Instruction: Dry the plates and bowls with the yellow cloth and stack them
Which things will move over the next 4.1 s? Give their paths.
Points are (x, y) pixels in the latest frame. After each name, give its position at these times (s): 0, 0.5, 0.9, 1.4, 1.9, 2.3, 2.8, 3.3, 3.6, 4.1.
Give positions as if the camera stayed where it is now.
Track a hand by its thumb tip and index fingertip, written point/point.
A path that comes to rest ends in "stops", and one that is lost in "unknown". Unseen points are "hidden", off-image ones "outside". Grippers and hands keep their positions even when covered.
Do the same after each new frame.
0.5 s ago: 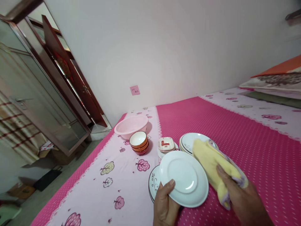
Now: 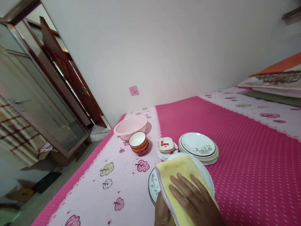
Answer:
yellow cloth: (185, 190) (199, 174) (194, 175) (185, 193) (197, 182) (196, 176) (187, 197) (195, 179) (198, 169) (185, 200)
white floral plate with dark rim: (188, 184) (196, 193) (175, 176) (176, 176) (195, 188) (180, 177) (180, 179) (197, 192) (182, 179) (166, 174)
right hand: (182, 203)/(169, 188) (197, 192)/(189, 165) (199, 190)/(189, 166) (180, 205)/(166, 190) (193, 192)/(179, 172) (200, 190)/(186, 167) (174, 208)/(167, 191) (191, 194)/(181, 170) (202, 184)/(193, 163) (181, 208)/(168, 189)

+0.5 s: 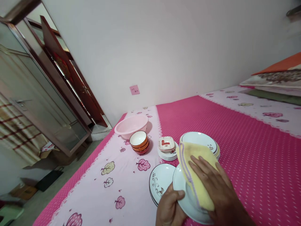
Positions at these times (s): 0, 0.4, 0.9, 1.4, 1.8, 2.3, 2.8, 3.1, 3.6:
yellow cloth: (201, 173) (195, 174) (186, 192) (199, 181) (198, 175) (188, 196) (196, 178) (200, 168) (187, 199)
white floral plate with dark rim: (198, 191) (177, 175) (178, 175) (196, 187) (182, 176) (182, 178) (199, 191) (183, 178) (167, 173)
left hand: (184, 191)/(187, 174) (163, 175)/(170, 162) (160, 171)/(176, 167) (178, 179)/(185, 170) (163, 170)/(175, 163) (159, 172)/(172, 165) (176, 174)/(189, 169) (163, 170)/(174, 163) (148, 171)/(161, 165)
right hand: (199, 191)/(191, 164) (201, 189)/(191, 165) (181, 204)/(168, 189) (195, 191)/(181, 171) (202, 189)/(187, 166) (176, 207)/(168, 190) (192, 193)/(182, 169) (203, 183)/(194, 162) (182, 206)/(169, 188)

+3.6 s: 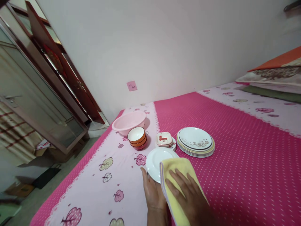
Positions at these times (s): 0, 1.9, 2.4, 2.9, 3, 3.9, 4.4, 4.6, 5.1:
yellow cloth: (182, 190) (192, 174) (192, 171) (185, 183) (189, 179) (198, 163) (191, 167) (187, 183) (188, 177)
white floral plate with dark rim: (164, 166) (196, 178) (177, 169) (188, 173) (191, 178) (199, 187) (172, 166) (168, 166) (195, 181)
left hand: (146, 166)/(159, 159) (170, 167)/(184, 162) (158, 164)/(170, 157) (160, 171)/(167, 164) (167, 169)/(174, 162) (182, 176)/(190, 169) (156, 165)/(165, 156) (150, 165)/(163, 157) (162, 168)/(181, 166)
right hand: (178, 197)/(166, 180) (188, 189)/(176, 167) (188, 188)/(178, 165) (181, 199)/(168, 176) (185, 192)/(173, 169) (198, 181)/(186, 158) (193, 182)/(184, 160) (184, 198)/(173, 173) (184, 191)/(170, 170)

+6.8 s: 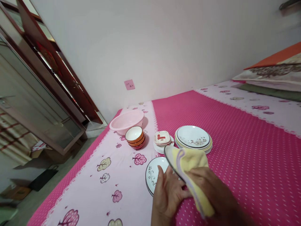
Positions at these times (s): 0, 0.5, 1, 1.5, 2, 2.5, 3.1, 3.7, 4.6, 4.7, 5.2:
yellow cloth: (193, 175) (184, 184) (183, 189) (192, 183) (194, 173) (186, 183) (184, 167) (175, 180) (215, 199) stops
white floral plate with dark rim: (181, 167) (173, 170) (185, 176) (184, 177) (184, 175) (183, 176) (170, 168) (168, 168) stops
left hand: (161, 164)/(179, 158) (156, 165)/(175, 161) (161, 169)/(178, 166) (161, 166)/(178, 161) (160, 165)/(179, 159) (157, 166)/(178, 162) (150, 165)/(162, 157) unknown
right hand: (195, 189)/(185, 177) (182, 197)/(176, 175) (178, 194)/(169, 172) (187, 172)/(182, 155) (179, 183)/(180, 160) (176, 217)/(165, 179) (181, 180)/(173, 162) (185, 200)/(167, 188) (182, 176)/(182, 186) (181, 177)/(182, 187) (179, 179)/(181, 190)

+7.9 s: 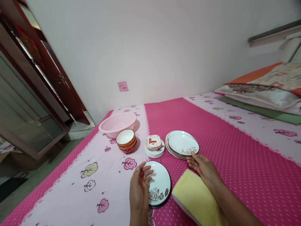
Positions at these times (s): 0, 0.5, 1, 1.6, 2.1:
left hand: (141, 165)/(145, 163) (139, 166)/(143, 163) (139, 166)/(143, 164) (139, 167)/(144, 164) (124, 170)/(127, 166)

